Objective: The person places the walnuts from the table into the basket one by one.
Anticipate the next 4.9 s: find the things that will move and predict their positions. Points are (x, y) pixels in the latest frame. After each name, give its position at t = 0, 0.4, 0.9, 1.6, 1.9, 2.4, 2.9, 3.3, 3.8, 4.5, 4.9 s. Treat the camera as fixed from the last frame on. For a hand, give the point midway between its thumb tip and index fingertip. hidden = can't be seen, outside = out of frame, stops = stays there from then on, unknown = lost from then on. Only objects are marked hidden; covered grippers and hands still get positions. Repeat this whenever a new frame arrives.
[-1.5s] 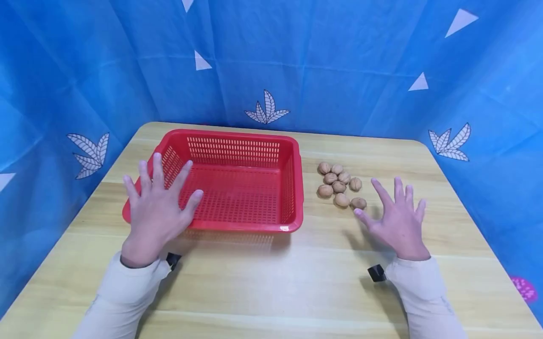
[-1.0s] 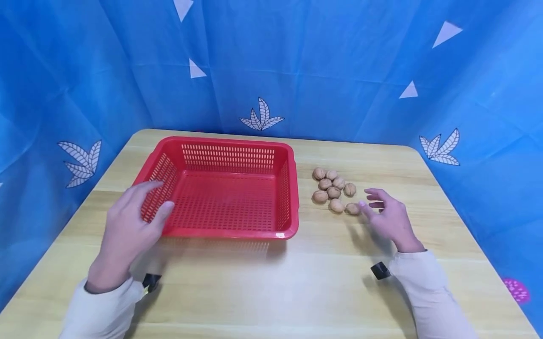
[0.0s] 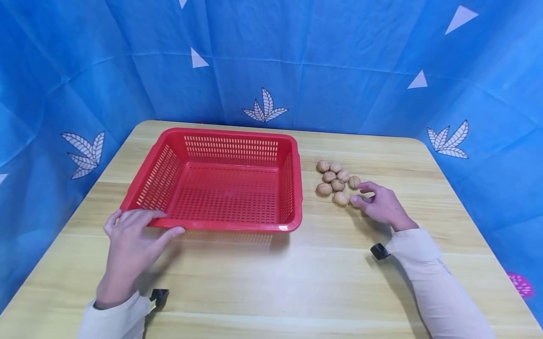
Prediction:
brown walnut: (356, 201) (356, 201) (357, 199) (361, 186) (360, 179) (350, 173) (333, 166) (316, 163) (299, 161) (278, 160) (267, 161)
right hand: (352, 193) (351, 199) (352, 197) (356, 184) (355, 177) (346, 170) (328, 164) (310, 163) (295, 159) (271, 159) (261, 162)

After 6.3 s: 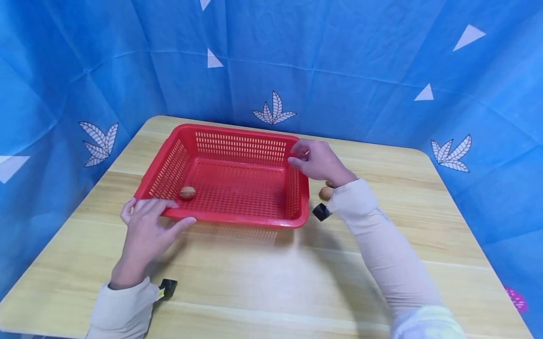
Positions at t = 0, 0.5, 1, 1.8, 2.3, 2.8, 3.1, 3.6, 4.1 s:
right hand: (287, 158) (309, 159) (330, 163) (347, 177) (351, 180) (351, 185) (353, 184) (354, 181) (351, 176)

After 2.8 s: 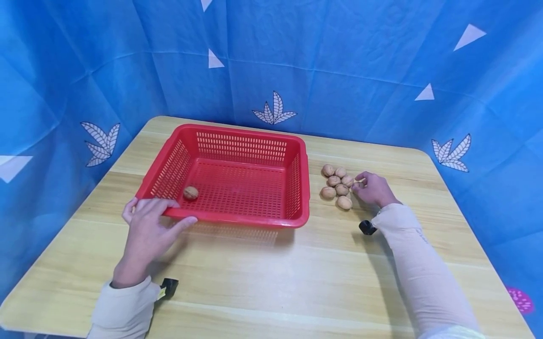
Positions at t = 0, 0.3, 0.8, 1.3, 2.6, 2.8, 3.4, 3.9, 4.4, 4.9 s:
brown walnut: (358, 186) (358, 186) (358, 183) (356, 178) (342, 165) (340, 162) (327, 156) (315, 153) (301, 151) (287, 152)
right hand: (352, 185) (354, 184) (355, 181) (352, 175) (338, 163) (334, 161) (321, 154) (309, 152) (293, 152) (279, 151)

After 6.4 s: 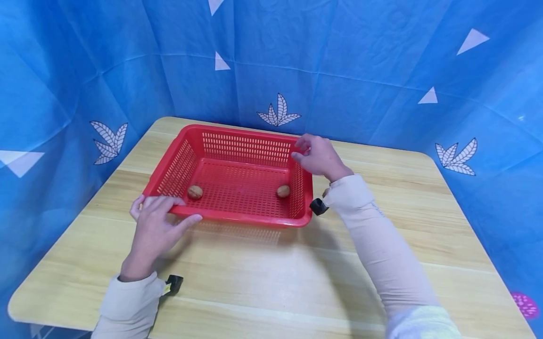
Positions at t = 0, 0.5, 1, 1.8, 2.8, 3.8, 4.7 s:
brown walnut: (350, 182) (350, 182) (350, 182) (350, 182) (350, 181) (350, 182) (345, 168)
right hand: (290, 152) (311, 151) (328, 153) (344, 163) (345, 180) (346, 182) (343, 164)

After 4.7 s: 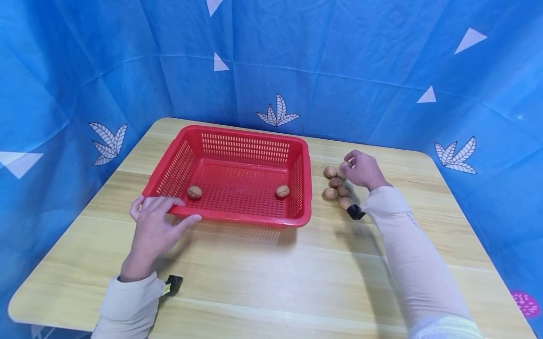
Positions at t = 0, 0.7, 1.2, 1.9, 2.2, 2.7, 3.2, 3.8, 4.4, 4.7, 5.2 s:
brown walnut: (344, 167) (326, 156) (311, 152) (287, 152) (204, 161) stops
brown walnut: (342, 175) (342, 175) (342, 175) (342, 175) (342, 175) (342, 175) (342, 175) (343, 174) (344, 174) (342, 168) (321, 151)
right hand: (342, 163) (324, 153) (308, 150) (283, 152) (280, 152) (309, 148) (337, 162) (340, 172) (342, 173) (341, 164) (316, 148)

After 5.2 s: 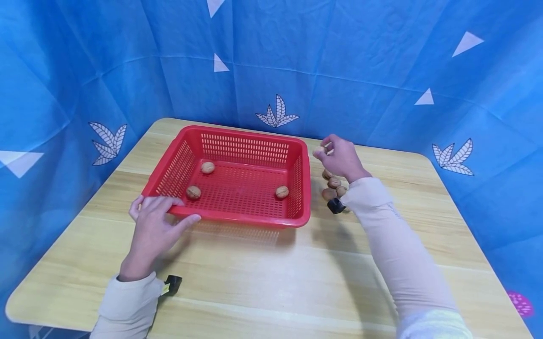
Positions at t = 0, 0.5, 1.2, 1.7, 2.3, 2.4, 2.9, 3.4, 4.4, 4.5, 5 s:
brown walnut: (320, 153) (286, 151) (264, 171) stops
brown walnut: (327, 174) (327, 174) (327, 174) (327, 174) (328, 172) (327, 172) (328, 173) (329, 165) (303, 144) (296, 145) (276, 155)
right hand: (316, 149) (281, 151) (287, 150) (318, 156) (325, 168) (324, 169) (326, 170) (327, 162) (297, 143) (289, 145) (270, 153)

